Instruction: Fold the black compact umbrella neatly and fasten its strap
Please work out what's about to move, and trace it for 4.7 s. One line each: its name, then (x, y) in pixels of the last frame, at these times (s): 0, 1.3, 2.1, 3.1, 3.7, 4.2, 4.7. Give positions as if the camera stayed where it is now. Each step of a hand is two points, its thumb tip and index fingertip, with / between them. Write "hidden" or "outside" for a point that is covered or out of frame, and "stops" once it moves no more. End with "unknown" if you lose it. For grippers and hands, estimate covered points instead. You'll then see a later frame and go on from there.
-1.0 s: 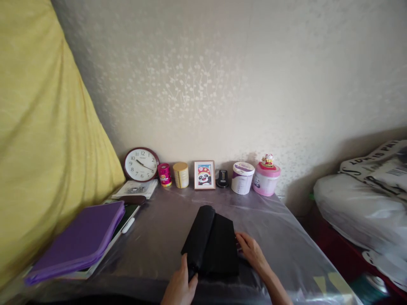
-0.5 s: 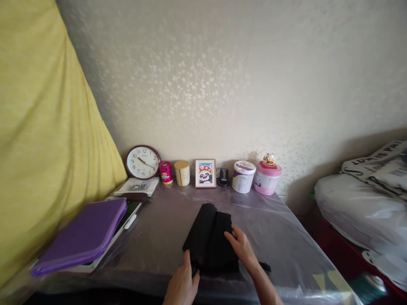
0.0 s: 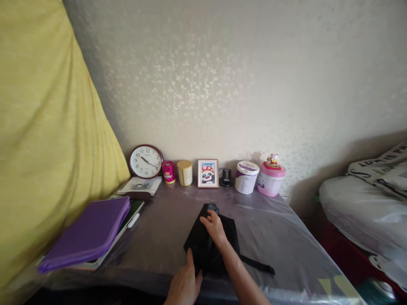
right hand: (202, 218)/(206, 211) (200, 242)/(192, 242) (200, 225)/(195, 226) (227, 234)/(228, 231) (202, 220)/(207, 212) (197, 221)/(199, 218) (197, 227)/(192, 227)

